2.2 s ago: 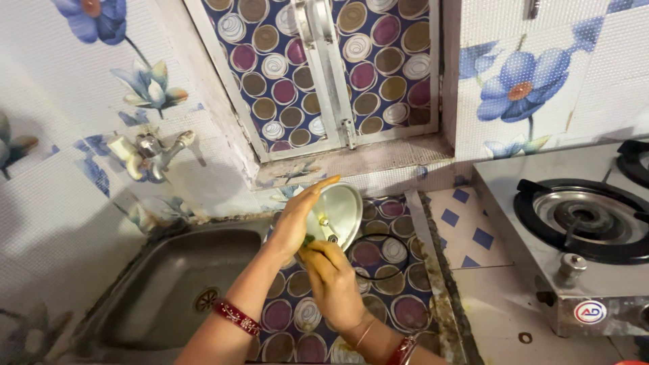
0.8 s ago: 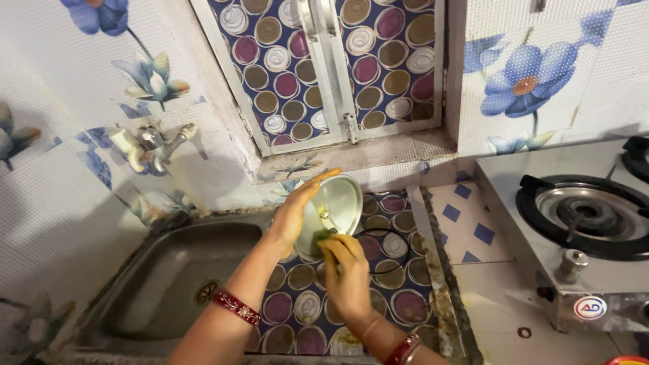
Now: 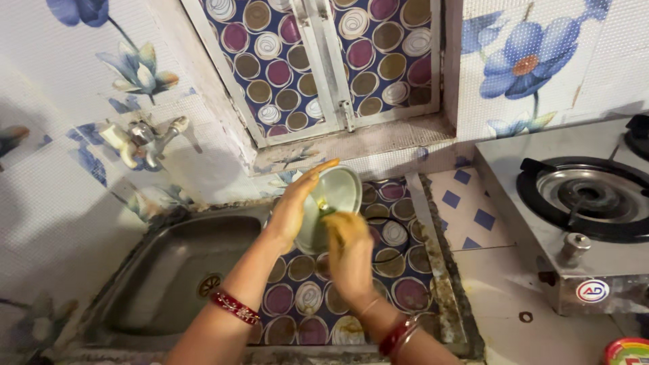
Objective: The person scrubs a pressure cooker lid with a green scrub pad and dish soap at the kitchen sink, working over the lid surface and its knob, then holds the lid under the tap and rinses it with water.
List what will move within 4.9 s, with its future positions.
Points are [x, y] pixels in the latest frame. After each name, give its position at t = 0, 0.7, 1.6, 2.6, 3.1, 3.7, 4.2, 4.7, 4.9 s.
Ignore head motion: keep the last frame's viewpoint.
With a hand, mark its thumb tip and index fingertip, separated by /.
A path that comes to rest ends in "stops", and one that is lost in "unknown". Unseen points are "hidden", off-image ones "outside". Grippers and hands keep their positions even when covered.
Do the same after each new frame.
green scrub pad: [329, 218] [312, 239] [335, 222] [318, 201] [339, 198] [331, 203] [328, 213] [340, 221] [308, 236]
right hand: [327, 235]/[324, 224] [309, 247]/[306, 237] [346, 227]/[339, 219] [326, 217]/[319, 208] [346, 216]/[340, 206] [335, 223]/[330, 213] [329, 224]/[326, 216] [348, 237]/[342, 224] [323, 253]/[314, 236]

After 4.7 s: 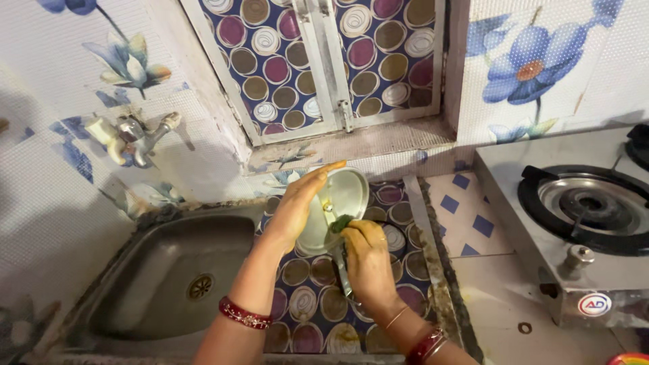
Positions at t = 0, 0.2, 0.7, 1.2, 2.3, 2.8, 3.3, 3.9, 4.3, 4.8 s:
steel pressure cooker lid with black handle: [331, 210] [332, 210] [331, 204] [321, 210] [328, 204] [325, 201] [323, 206] [323, 207] [318, 208] [316, 209]
green scrub pad: [342, 224] [308, 240] [308, 234] [343, 209] [313, 192] [308, 191] [298, 231] [332, 210] [333, 181] [333, 175]
left hand: [323, 176]/[344, 166] [324, 176]/[346, 166] [314, 175]/[338, 162] [303, 178]/[325, 166] [307, 181]/[330, 166] [306, 176]/[330, 165] [301, 180]/[326, 166] [305, 179]/[329, 165] [303, 178]/[323, 164] [298, 182]/[319, 165]
right hand: [350, 241]/[344, 228] [324, 257]/[314, 240] [310, 242]/[305, 230] [347, 226]/[341, 212] [318, 220]/[311, 207] [319, 221]/[309, 207] [311, 251]/[298, 236] [335, 233]/[326, 217] [336, 195]/[332, 184] [339, 198]/[333, 182]

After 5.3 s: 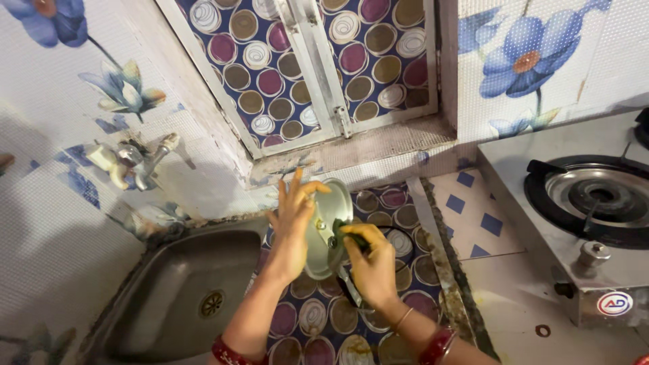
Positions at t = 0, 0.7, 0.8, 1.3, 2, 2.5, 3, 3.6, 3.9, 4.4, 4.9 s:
steel pressure cooker lid with black handle: [326, 228] [326, 228] [316, 226] [310, 229] [308, 238] [307, 235] [310, 223] [306, 226] [310, 225] [306, 228] [307, 229]
green scrub pad: [350, 235] [345, 204] [317, 207] [331, 211] [319, 199] [318, 192] [298, 260] [326, 261] [326, 257] [347, 245] [346, 249]
left hand: [309, 202]/[321, 187] [326, 226]/[317, 211] [322, 237]/[324, 213] [321, 240]/[322, 212] [324, 246]/[327, 214] [317, 226]/[320, 209] [312, 190]/[318, 190] [306, 197]/[311, 192] [304, 187]/[310, 191] [301, 194]/[307, 193] [307, 206]/[308, 202]
right hand: [348, 239]/[344, 229] [349, 219]/[346, 205] [334, 232]/[326, 218] [337, 226]/[335, 215] [335, 214]/[321, 202] [331, 205]/[320, 193] [314, 288]/[299, 267] [328, 271]/[323, 261] [323, 261]/[322, 248] [336, 249]/[337, 241] [338, 254]/[339, 249]

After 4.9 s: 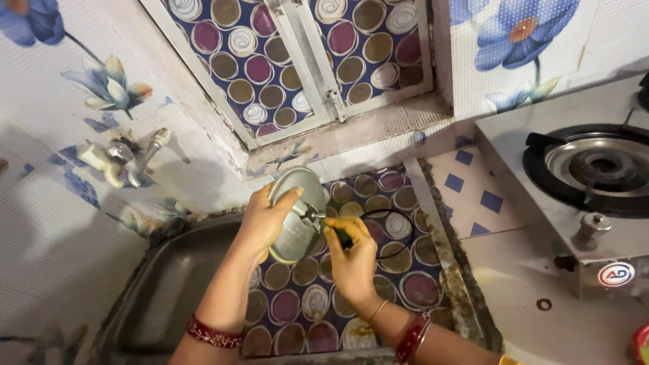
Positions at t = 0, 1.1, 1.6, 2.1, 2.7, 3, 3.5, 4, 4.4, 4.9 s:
steel pressure cooker lid with black handle: [298, 215] [302, 210] [282, 213] [318, 261] [340, 284] [350, 289] stops
green scrub pad: [340, 233] [413, 216] [462, 247] [461, 261] [401, 260] [404, 259] [486, 262] outside outside outside
red-rimmed Exo dish soap tub lid: [643, 343] [643, 343] [643, 343] [643, 343] [643, 343] [643, 343] [643, 343] [643, 343] outside outside
left hand: [298, 192]/[300, 188] [316, 212]/[303, 191] [276, 198]/[265, 188] [304, 255]/[295, 264] [329, 267]/[321, 267] [332, 256]/[325, 259] [409, 214]/[395, 198] outside outside outside
right hand: [333, 238]/[334, 233] [430, 212]/[419, 206] [480, 242]/[469, 237] [460, 254]/[459, 245] [393, 260]/[392, 253] [399, 259]/[398, 251] [485, 258]/[477, 246] outside outside outside

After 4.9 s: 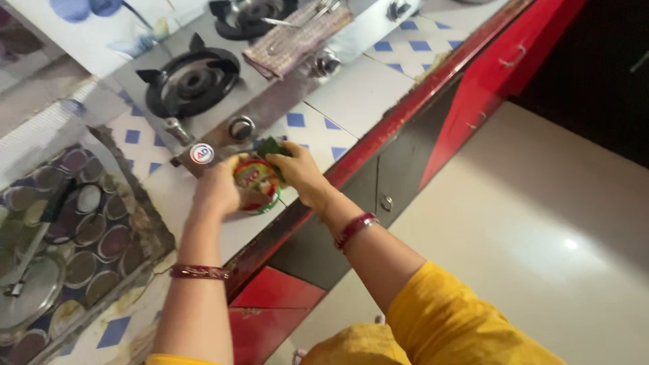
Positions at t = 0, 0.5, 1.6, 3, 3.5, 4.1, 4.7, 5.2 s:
steel pressure cooker lid with black handle: [22, 292] [22, 292] [22, 292] [58, 311] outside [20, 274] [30, 259] [21, 272]
green scrub pad: [271, 152] [256, 153] [278, 150] [79, 247] [44, 217] [6, 239] [16, 216] outside
red-rimmed Exo dish soap tub lid: [255, 181] [217, 174] [255, 187] [276, 189] stops
left hand: [267, 197]/[245, 160] [232, 187]/[213, 150] [271, 205]/[246, 163] [57, 276]/[53, 274] outside [20, 255]/[17, 240] [41, 254]/[37, 241] [40, 252]/[36, 236]
right hand: [269, 157]/[269, 154] [259, 162]/[257, 152] [285, 141]/[277, 138] [70, 237]/[79, 232] [36, 211]/[43, 206] [15, 252]/[15, 243] [31, 232]/[11, 222] [18, 240]/[1, 231]

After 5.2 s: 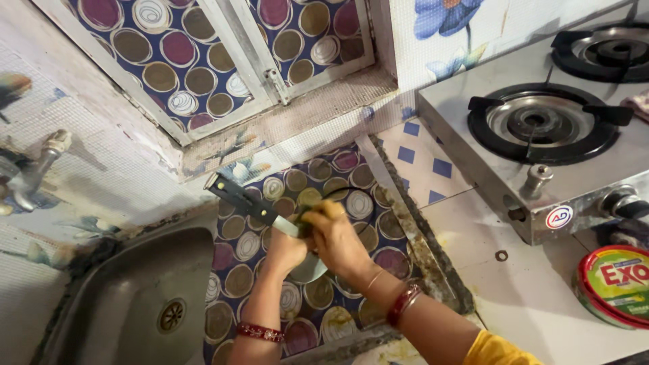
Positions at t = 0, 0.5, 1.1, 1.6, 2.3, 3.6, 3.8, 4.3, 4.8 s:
steel pressure cooker lid with black handle: [304, 251] [284, 212] [320, 224] [334, 229] [293, 187] [265, 170] [270, 173] [284, 178] [277, 183]
green scrub pad: [308, 216] [303, 165] [298, 164] [329, 150] [208, 134] [290, 115] [289, 123] [312, 131] [276, 142]
left hand: [320, 238]/[319, 220] [289, 209]/[285, 187] [303, 188]/[297, 165] [314, 189]/[305, 159] [293, 206]/[337, 212] [272, 173]/[264, 158] [280, 161]/[276, 135] [280, 168]/[270, 145] [282, 157]/[279, 135]
right hand: [322, 224]/[314, 210] [305, 193]/[299, 170] [317, 189]/[311, 167] [343, 173]/[336, 144] [226, 147]/[206, 111] [300, 123]/[294, 112] [298, 122]/[291, 109] [313, 142]/[303, 117] [302, 152]/[289, 131]

